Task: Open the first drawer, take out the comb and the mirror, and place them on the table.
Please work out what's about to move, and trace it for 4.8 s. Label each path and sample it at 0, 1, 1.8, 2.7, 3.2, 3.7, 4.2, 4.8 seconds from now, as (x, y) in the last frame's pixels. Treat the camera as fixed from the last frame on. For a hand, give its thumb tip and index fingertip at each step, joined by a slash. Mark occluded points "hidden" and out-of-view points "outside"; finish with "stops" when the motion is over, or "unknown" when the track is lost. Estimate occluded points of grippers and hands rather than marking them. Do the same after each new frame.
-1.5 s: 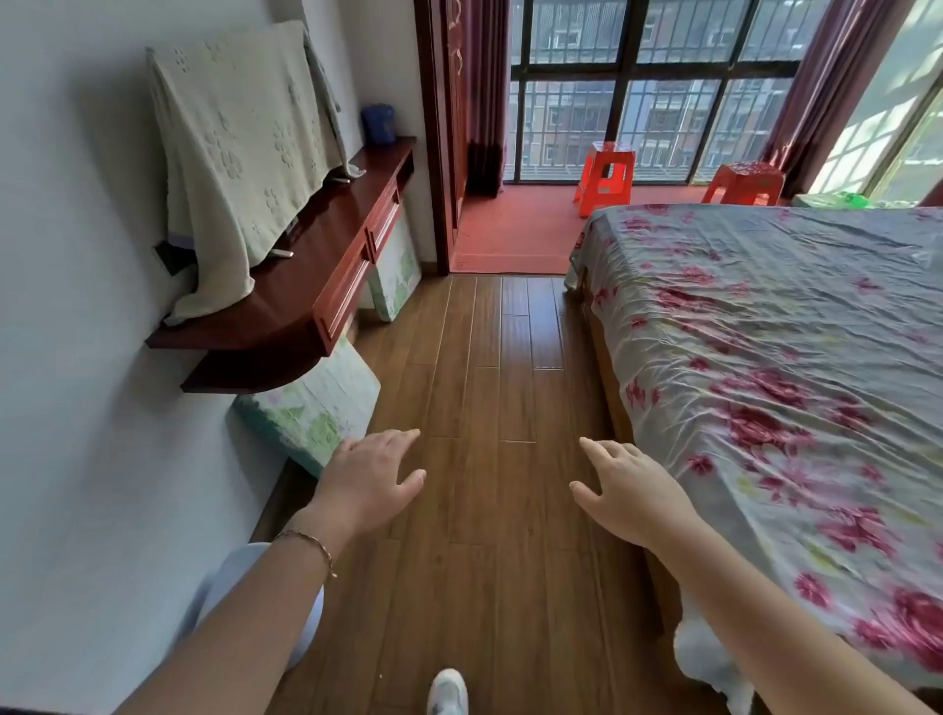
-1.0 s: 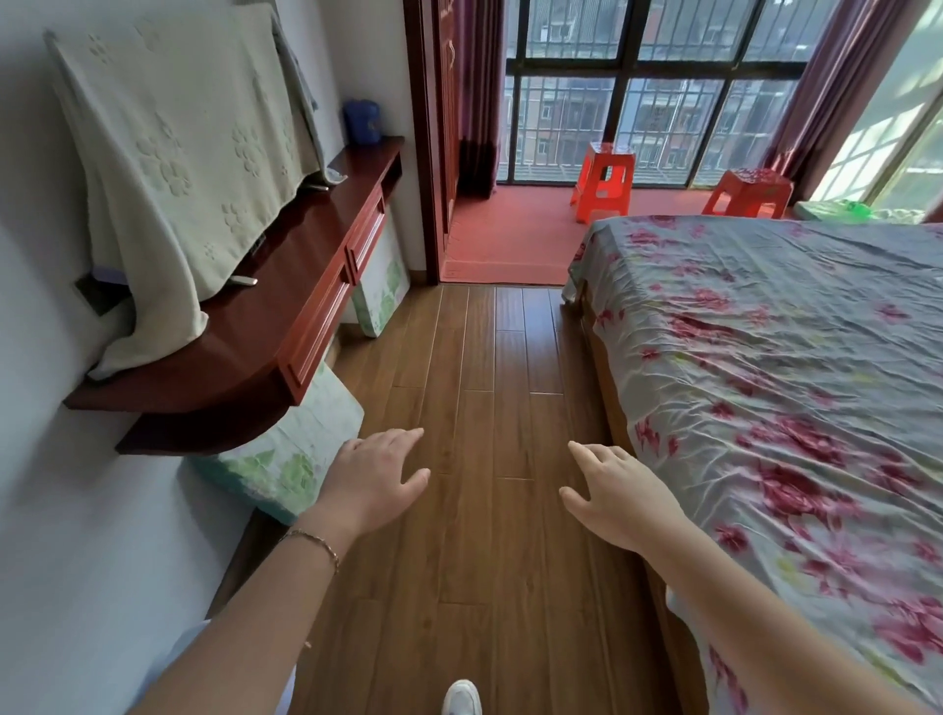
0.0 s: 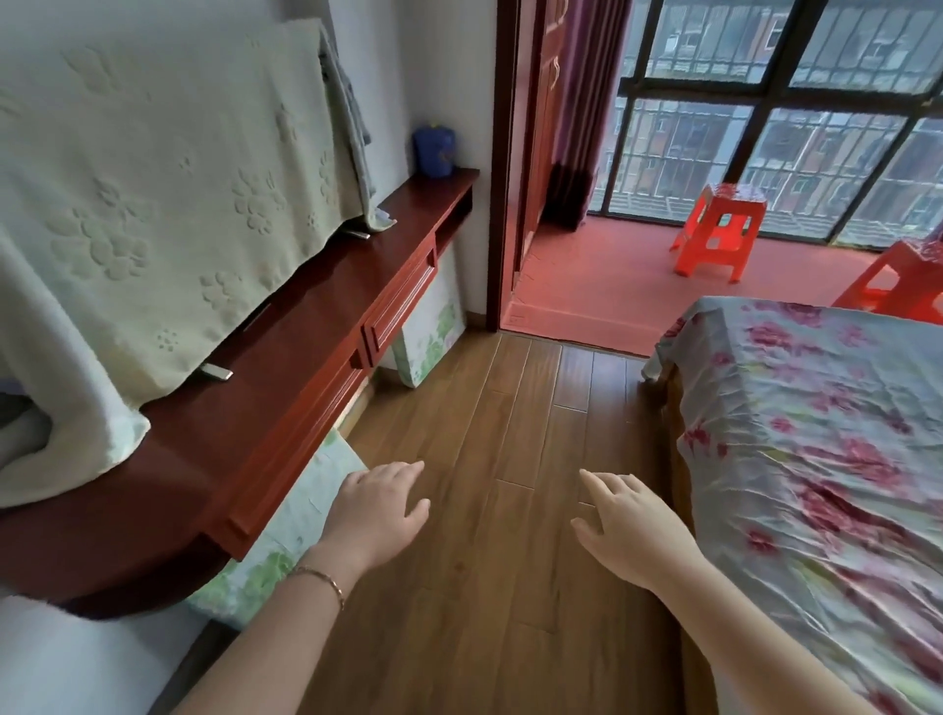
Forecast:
red-fronted wooden drawer: (299, 438) (299, 438) (299, 438) (312, 436) (355, 441) (389, 444) (401, 438) (401, 438)
left hand: (432, 494)/(426, 455) (306, 374)/(284, 368) (309, 444)/(310, 440) (291, 498)/(294, 489) (349, 511)/(348, 493) (386, 518)/(382, 500) (409, 498)/(408, 496) (336, 430)/(334, 439)
right hand: (570, 506)/(574, 458) (384, 331)/(359, 314) (361, 362)/(361, 374) (363, 401)/(354, 394) (402, 409)/(390, 406) (428, 418)/(425, 420) (449, 425)/(438, 434) (376, 395)/(375, 400)

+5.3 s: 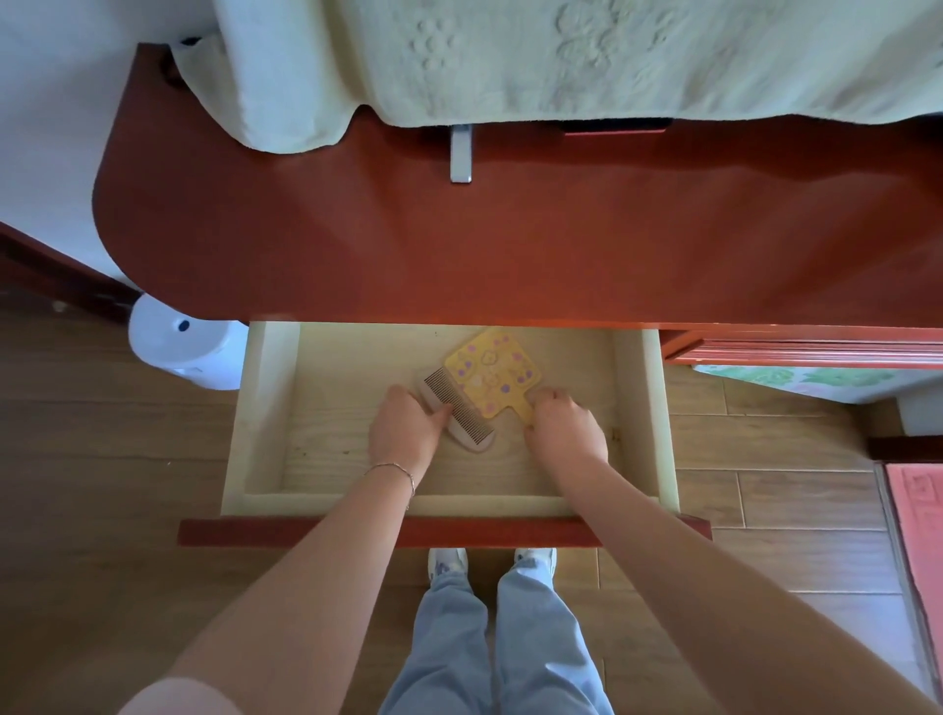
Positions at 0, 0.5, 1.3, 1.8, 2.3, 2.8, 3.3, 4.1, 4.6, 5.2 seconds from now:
white comb: (458, 408) (456, 410) (425, 416) (436, 297) (510, 211) stops
yellow hand mirror: (494, 374) (497, 373) (491, 409) (548, 308) (589, 197) (596, 179) (596, 186) (592, 193) stops
left hand: (449, 402)/(415, 406) (445, 403)/(441, 418) (415, 413)/(409, 417) (422, 296)/(419, 306) (495, 205)/(492, 213) (501, 191)/(485, 190) (499, 197)/(488, 192) (498, 208)/(476, 201) (465, 514)/(451, 385) (400, 550)/(406, 420)
right hand: (545, 420)/(539, 397) (544, 420)/(537, 398) (546, 450)/(551, 428) (591, 381)/(609, 365) (601, 280)/(626, 273) (593, 255)/(623, 252) (588, 252)/(612, 252) (554, 301)/(563, 284) (507, 533)/(516, 404) (564, 567)/(551, 426)

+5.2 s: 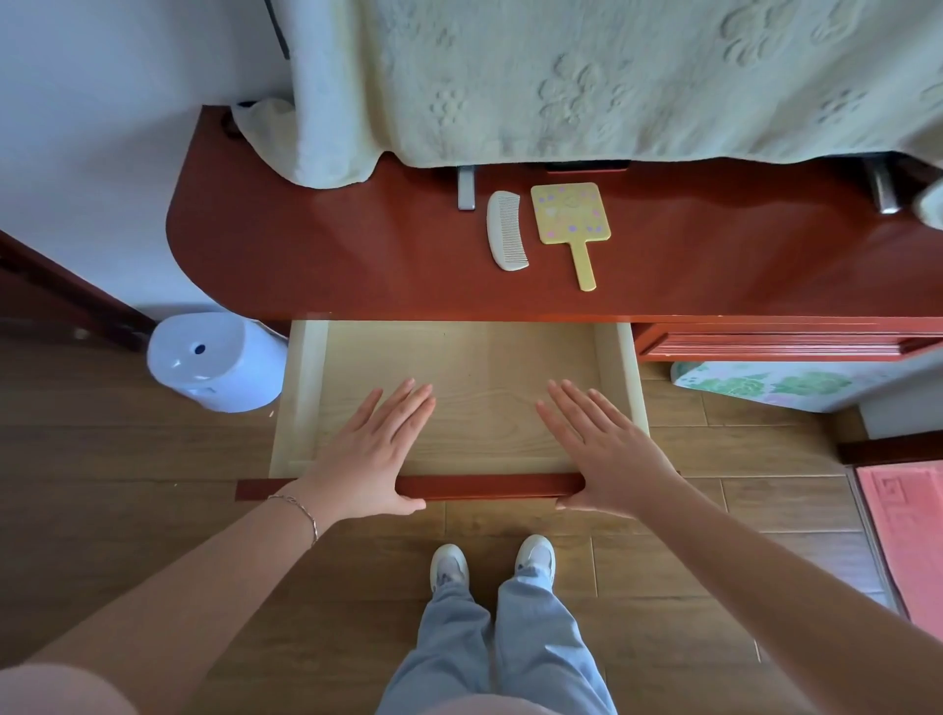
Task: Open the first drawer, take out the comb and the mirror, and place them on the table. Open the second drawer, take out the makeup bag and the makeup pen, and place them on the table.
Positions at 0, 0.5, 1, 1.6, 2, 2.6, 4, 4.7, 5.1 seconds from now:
red-fronted wooden drawer: (454, 484) (456, 459) (460, 430) (463, 388) (464, 370) (463, 350) stops
left hand: (422, 510)/(426, 400) (419, 483)/(424, 370) (417, 452)/(420, 336) (418, 404)/(417, 296) (421, 379)/(409, 277) (421, 345)/(400, 256) (674, 374)/(669, 329) (761, 387)/(767, 345) (743, 356)/(750, 317)
right hand: (562, 522)/(546, 404) (559, 492)/(551, 378) (555, 454)/(554, 345) (554, 404)/(556, 308) (554, 380)/(556, 289) (554, 349)/(558, 258) (806, 472)/(855, 423) (938, 490)/outside outside

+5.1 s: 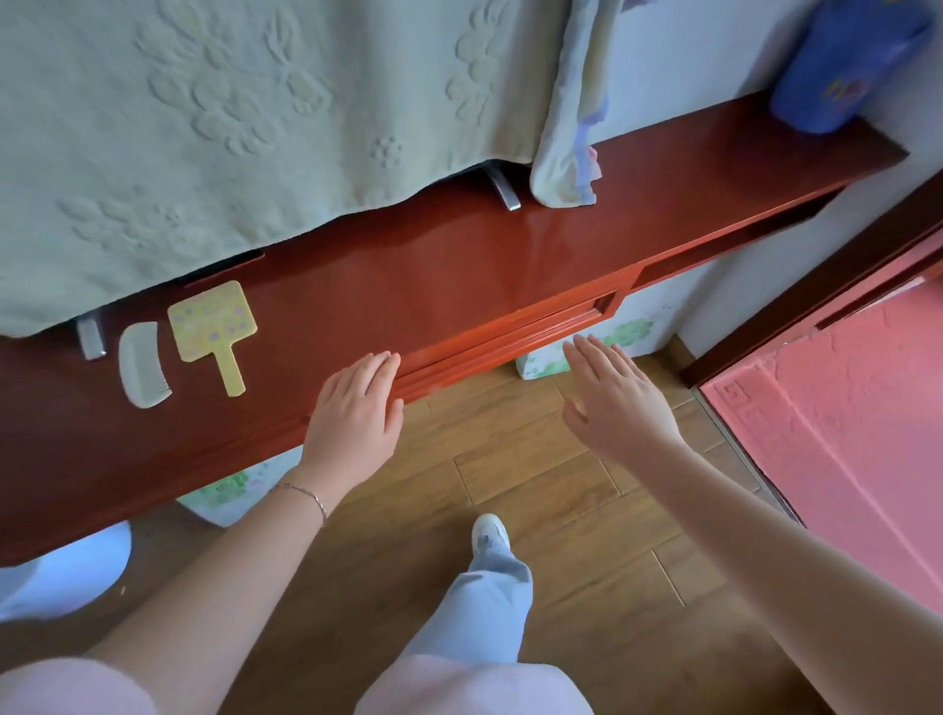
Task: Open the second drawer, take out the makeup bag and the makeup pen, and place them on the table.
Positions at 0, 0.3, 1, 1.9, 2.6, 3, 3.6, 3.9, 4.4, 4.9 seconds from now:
red-fronted wooden drawer: (501, 342) (501, 342) (501, 342) (495, 355) (500, 357) (508, 372) (518, 401) (526, 413) (536, 433) (548, 454)
left hand: (393, 402)/(390, 362) (404, 368)/(395, 334) (420, 349)/(414, 332) (407, 406)/(423, 400) (417, 414)/(434, 399) (426, 430)/(442, 417) (434, 454)/(452, 440) (440, 466)/(463, 450) (451, 490)/(467, 469) (461, 509)/(474, 487)
right hand: (566, 390)/(569, 331) (552, 330)/(543, 277) (566, 286)/(549, 273) (554, 348)/(549, 334) (567, 350)/(559, 342) (577, 364)/(565, 355) (589, 392)/(576, 382) (595, 403)/(583, 392) (604, 421)/(593, 409) (615, 438)/(604, 427)

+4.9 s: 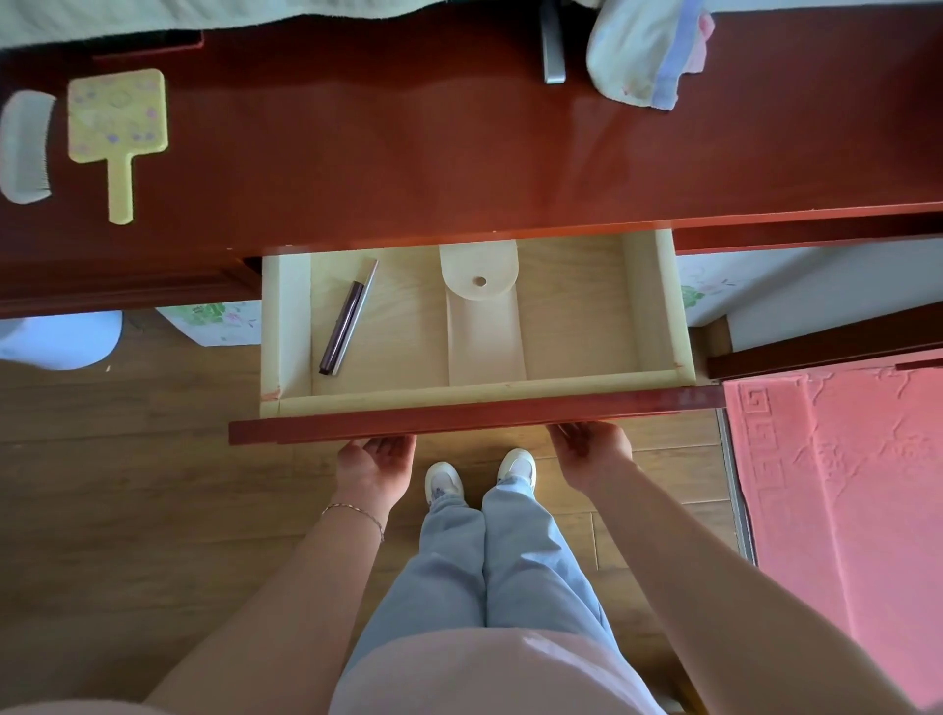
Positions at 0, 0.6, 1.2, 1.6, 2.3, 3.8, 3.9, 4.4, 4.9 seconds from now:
red-fronted wooden drawer: (479, 413) (481, 447) (483, 458) (479, 467) stops
cream snap-button makeup pouch: (483, 313) (483, 313) (483, 313) (483, 313) (483, 313) (449, 347) (443, 347) (345, 212) (261, 127)
left hand: (370, 431)/(395, 414) (377, 460)/(395, 442) (377, 474)/(397, 455) (418, 484)/(423, 486) (390, 365)/(385, 344) (427, 348)/(432, 352) (426, 352)/(433, 355) (313, 233)/(323, 225) (223, 117)/(233, 109)
right hand: (568, 421)/(561, 405) (573, 448)/(561, 439) (569, 466)/(556, 452) (538, 486)/(527, 468) (522, 369)/(521, 357) (499, 360)/(490, 362) (496, 358)/(487, 359) (420, 235)/(408, 234) (325, 149)/(310, 136)

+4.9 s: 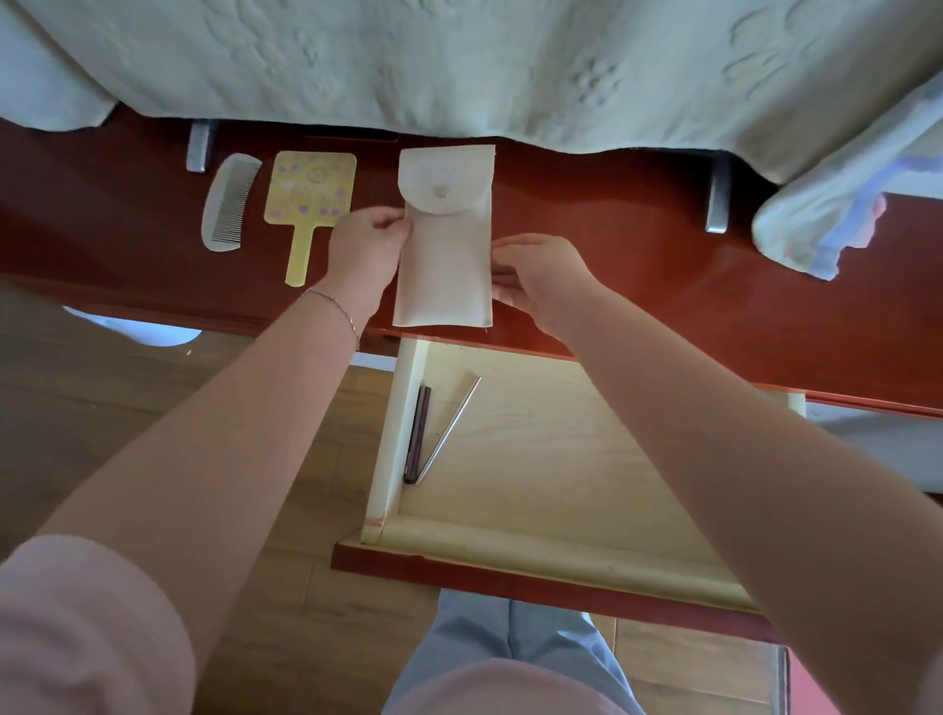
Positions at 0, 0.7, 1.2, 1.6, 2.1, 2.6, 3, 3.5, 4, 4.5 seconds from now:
dark purple makeup pen: (417, 433) (417, 433) (417, 433) (417, 433) (436, 415) (482, 407) (508, 311) (512, 241) (521, 240) (524, 241)
thin silver makeup pencil: (449, 429) (449, 429) (449, 429) (449, 429) (487, 421) (507, 424) (581, 364) (555, 270) stops
left hand: (410, 216)/(416, 207) (392, 252)/(372, 232) (444, 450)/(425, 401) (452, 449)/(425, 408) (442, 450)/(441, 411) (475, 436)/(486, 412) (516, 324)/(519, 291) (519, 250)/(522, 225) (530, 249)/(533, 228) (559, 261)/(542, 214)
right hand: (495, 263)/(486, 251) (501, 284)/(490, 264) (486, 432)/(464, 415) (469, 430)/(448, 428) (506, 439)/(490, 412) (521, 444)/(514, 428) (574, 356)/(581, 347) (545, 258)/(554, 250) (546, 250)/(556, 238) (593, 288)/(606, 278)

